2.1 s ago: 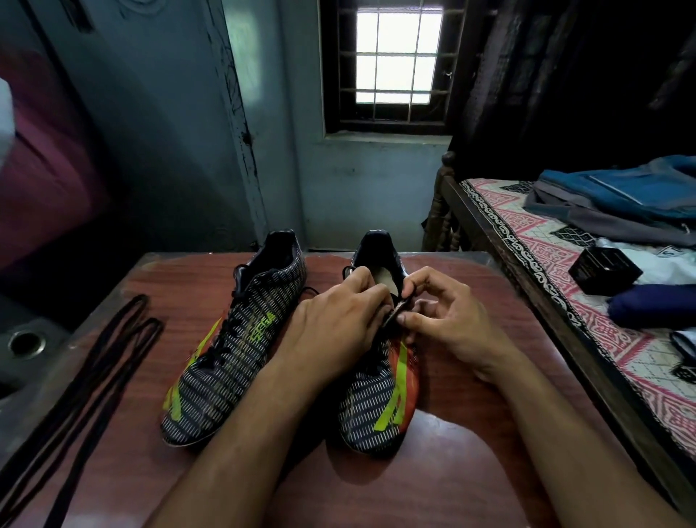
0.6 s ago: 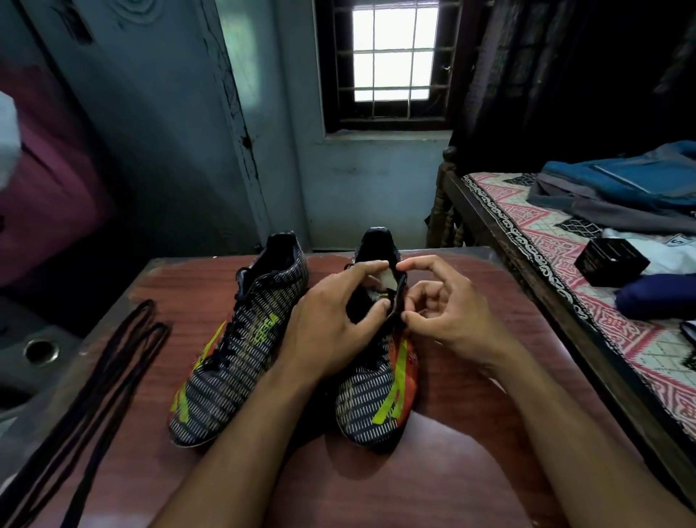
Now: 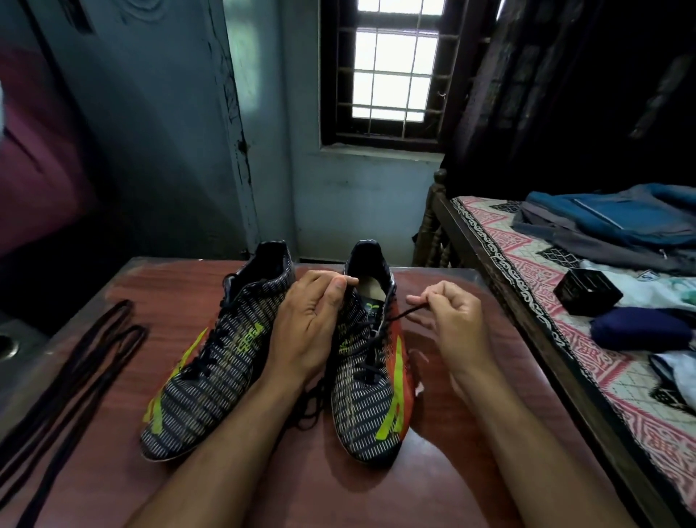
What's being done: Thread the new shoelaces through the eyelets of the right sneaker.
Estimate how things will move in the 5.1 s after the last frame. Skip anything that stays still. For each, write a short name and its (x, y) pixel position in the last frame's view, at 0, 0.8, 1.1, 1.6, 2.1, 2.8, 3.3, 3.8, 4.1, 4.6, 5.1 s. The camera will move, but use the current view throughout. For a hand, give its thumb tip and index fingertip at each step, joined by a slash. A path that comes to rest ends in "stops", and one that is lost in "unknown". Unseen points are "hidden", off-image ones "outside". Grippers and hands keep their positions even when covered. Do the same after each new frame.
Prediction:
black-and-white patterned sneaker with orange side: (370, 357) (370, 355) (369, 354) (377, 356) (378, 357) (374, 357) (379, 354) (380, 354) (382, 353) (388, 358) (390, 359)
black shoelace: (400, 315) (412, 308) (429, 321) (391, 315) (390, 318) (376, 321) (377, 327) (382, 324) (384, 319) (384, 327) (388, 324)
left hand: (334, 276)/(355, 278) (335, 275)/(353, 279) (345, 287)/(346, 287) (358, 304)/(355, 308) (372, 329)/(368, 331) (363, 325)/(356, 337) (371, 324)/(368, 327) (375, 319)/(372, 319) (381, 321)/(374, 324) (383, 325)/(376, 325) (379, 332)/(370, 330)
right hand: (428, 294)/(426, 307) (479, 270)/(465, 278) (511, 268)/(510, 276) (398, 296)/(405, 317) (401, 297)/(401, 315) (384, 312)/(383, 308) (381, 326)/(381, 320) (386, 325)/(388, 320) (386, 319)/(385, 309) (385, 321)/(386, 313) (389, 327)/(386, 308)

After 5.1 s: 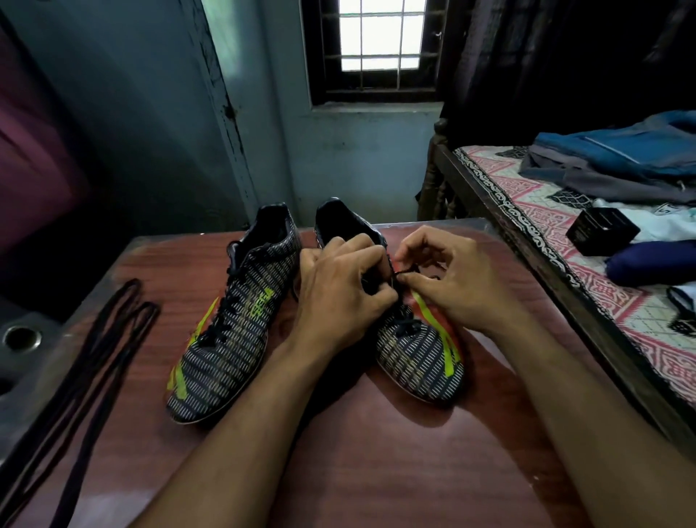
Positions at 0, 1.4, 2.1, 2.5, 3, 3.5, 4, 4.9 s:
black-and-white patterned sneaker with orange side: (405, 310) (405, 321) (409, 322) (416, 325) (401, 319) (405, 323) (413, 311) (422, 318)
black shoelace: (400, 277) (398, 291) (406, 293) (417, 292) (400, 302) (401, 267) (391, 270) (411, 262)
left hand: (391, 285)/(382, 283) (390, 294)/(390, 291) (407, 285)/(399, 288) (409, 293)/(402, 290) (348, 271)/(369, 231) (383, 247)/(392, 233) (301, 293)/(324, 280) (352, 277)/(364, 248)
right hand: (402, 280)/(397, 261) (400, 285)/(404, 272) (410, 282)/(403, 266) (415, 295)/(406, 274) (422, 297)/(417, 279) (387, 266)/(387, 222) (459, 246)/(441, 209) (435, 251)/(435, 254)

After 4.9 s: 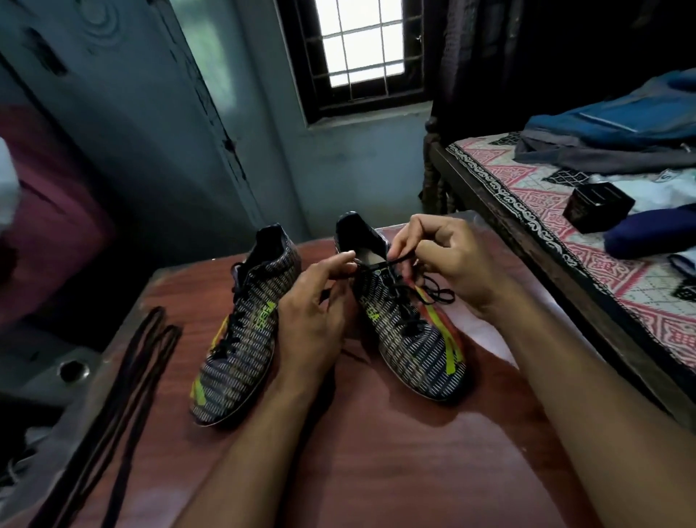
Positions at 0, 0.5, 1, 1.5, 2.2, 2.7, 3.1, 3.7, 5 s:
black-and-white patterned sneaker with orange side: (402, 312) (392, 312) (398, 311) (397, 314) (401, 315) (397, 314) (390, 311) stops
black shoelace: (389, 263) (376, 276) (382, 268) (378, 280) (375, 287) (376, 287) (357, 280) (346, 282) (366, 285)
left hand: (341, 283)/(348, 255) (362, 280)/(361, 264) (365, 285)/(352, 241) (372, 289)/(368, 271) (372, 299)/(358, 285) (369, 291)/(365, 285) (314, 268)/(313, 269) (305, 276)/(309, 275) (345, 281)/(351, 280)
right hand: (408, 250)/(406, 254) (380, 275)/(370, 265) (384, 266)/(378, 260) (384, 280)/(379, 278) (380, 288)/(376, 287) (383, 289)/(377, 288) (378, 287)/(375, 279) (401, 232)/(383, 252) (396, 283)/(400, 277)

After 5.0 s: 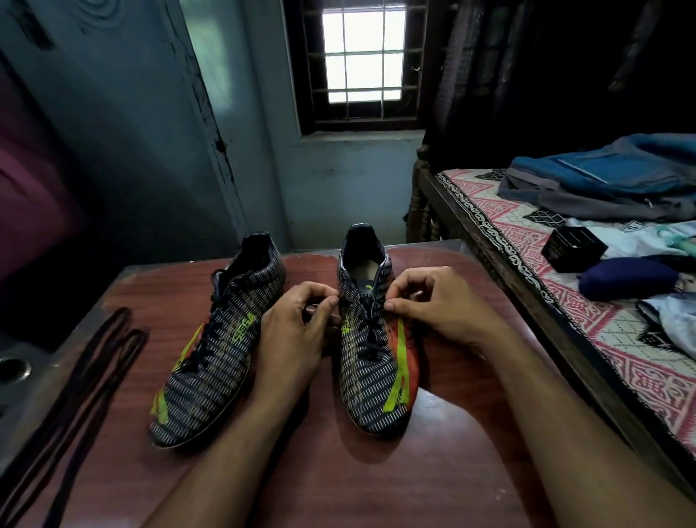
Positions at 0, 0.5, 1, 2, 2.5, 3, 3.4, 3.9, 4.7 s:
black-and-white patterned sneaker with orange side: (374, 332) (374, 329) (375, 331) (378, 349) (378, 343) (378, 343) (371, 338) stops
black shoelace: (353, 305) (347, 300) (328, 341) (446, 345) (402, 207) (374, 249) (358, 267) (367, 275) (385, 297)
left hand: (332, 299)/(339, 299) (337, 303)/(344, 301) (303, 379)/(295, 375) (386, 341)/(404, 313) (349, 227)/(365, 201) (369, 245)/(383, 225) (345, 273)/(340, 249) (338, 287)/(351, 251) (355, 300)/(357, 282)
right hand: (384, 306)/(388, 300) (381, 286)/(389, 302) (375, 287)/(386, 295) (368, 295)/(376, 289) (480, 238)/(435, 284) (399, 251)/(450, 225) (377, 279)/(369, 258) (403, 259)/(397, 262) (382, 285)/(389, 275)

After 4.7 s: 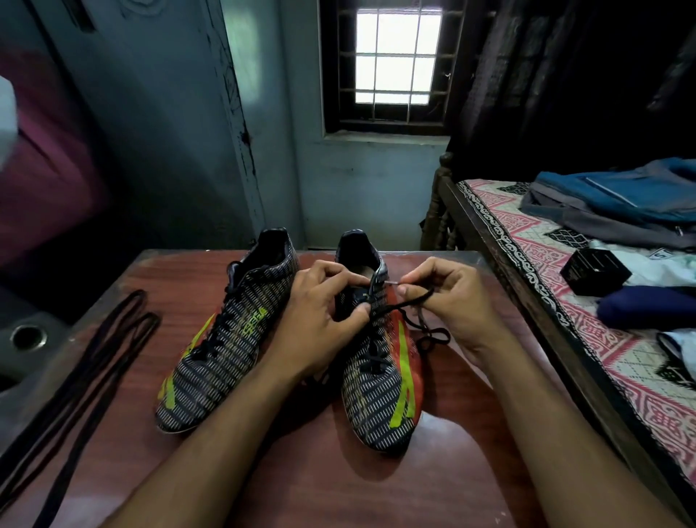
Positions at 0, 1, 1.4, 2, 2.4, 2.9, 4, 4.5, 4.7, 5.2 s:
black shoelace: (397, 305) (393, 308) (386, 317) (356, 302) (335, 270) (330, 269) (373, 305) (374, 304) (372, 309) (366, 308)
left hand: (366, 305)/(369, 287) (370, 304)/(374, 290) (363, 295)/(364, 293) (343, 289)/(353, 264) (289, 241)/(294, 246) (269, 240)/(279, 227) (364, 311)/(365, 293) (362, 294)/(375, 291) (365, 298)/(367, 296) (350, 278)/(348, 288)
right hand: (394, 293)/(403, 284) (378, 305)/(383, 296) (371, 303)/(379, 258) (366, 313)/(374, 277) (368, 317)/(376, 279) (369, 310)/(378, 279) (380, 301)/(379, 299) (382, 303)/(381, 299) (378, 303)/(381, 282) (371, 313)/(371, 274)

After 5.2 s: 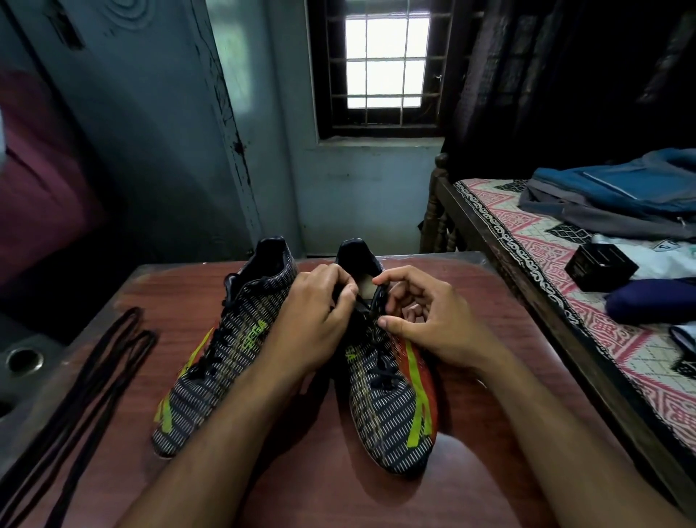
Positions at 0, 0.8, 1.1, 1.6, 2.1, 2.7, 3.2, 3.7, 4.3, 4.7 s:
black-and-white patterned sneaker with orange side: (386, 361) (381, 361) (380, 358) (347, 390) (347, 390) (347, 390) (347, 390) (347, 390) (368, 350) (372, 347)
black shoelace: (370, 316) (366, 315) (376, 321) (397, 348) (280, 297) (227, 259) (307, 297) (309, 317) (323, 315) (331, 322)
left hand: (352, 286)/(350, 296) (329, 285)/(342, 280) (331, 286)/(336, 275) (333, 305)/(331, 268) (353, 298)/(331, 258) (328, 286)/(308, 275) (305, 262)/(309, 264) (336, 276)/(329, 276) (343, 292)/(337, 288) (359, 301)/(351, 295)
right hand: (375, 321)/(374, 281) (392, 322)/(384, 285) (389, 328)/(386, 283) (401, 348)/(430, 374) (267, 236)/(262, 256) (238, 202)/(224, 210) (284, 261)/(272, 270) (373, 257)/(365, 260) (385, 303)/(379, 295) (383, 289)/(375, 286)

